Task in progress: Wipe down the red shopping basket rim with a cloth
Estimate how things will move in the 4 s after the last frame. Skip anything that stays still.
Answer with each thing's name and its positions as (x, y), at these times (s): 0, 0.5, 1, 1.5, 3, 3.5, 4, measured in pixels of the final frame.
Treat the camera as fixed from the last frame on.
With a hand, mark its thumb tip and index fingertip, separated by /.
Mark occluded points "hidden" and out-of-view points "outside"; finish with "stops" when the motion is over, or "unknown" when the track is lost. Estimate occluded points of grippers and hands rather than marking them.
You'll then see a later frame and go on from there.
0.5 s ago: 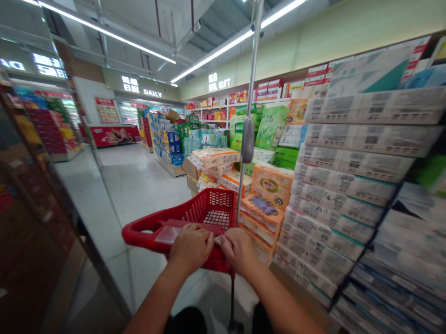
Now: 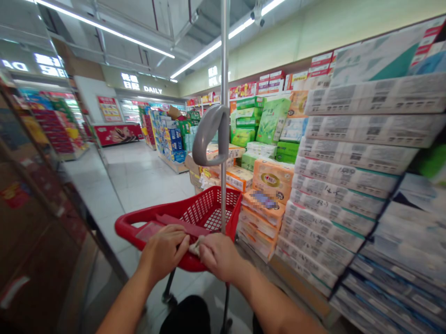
red shopping basket cart: (199, 221) (201, 221) (195, 236) (191, 238) (211, 257) (218, 257) (240, 269)
small white cloth: (197, 246) (205, 248) (174, 286) (147, 301) (233, 269) (225, 269) (242, 254)
left hand: (190, 239)/(190, 244) (193, 239)/(193, 244) (163, 263)/(168, 262) (142, 259)/(142, 245) (154, 280)/(157, 265) (147, 270)/(157, 260) (173, 282)/(172, 248)
right hand: (199, 249)/(203, 257) (213, 256)/(207, 257) (179, 318)/(177, 286) (154, 330)/(155, 304) (244, 289)/(234, 276) (239, 269)/(231, 269) (244, 258)/(238, 254)

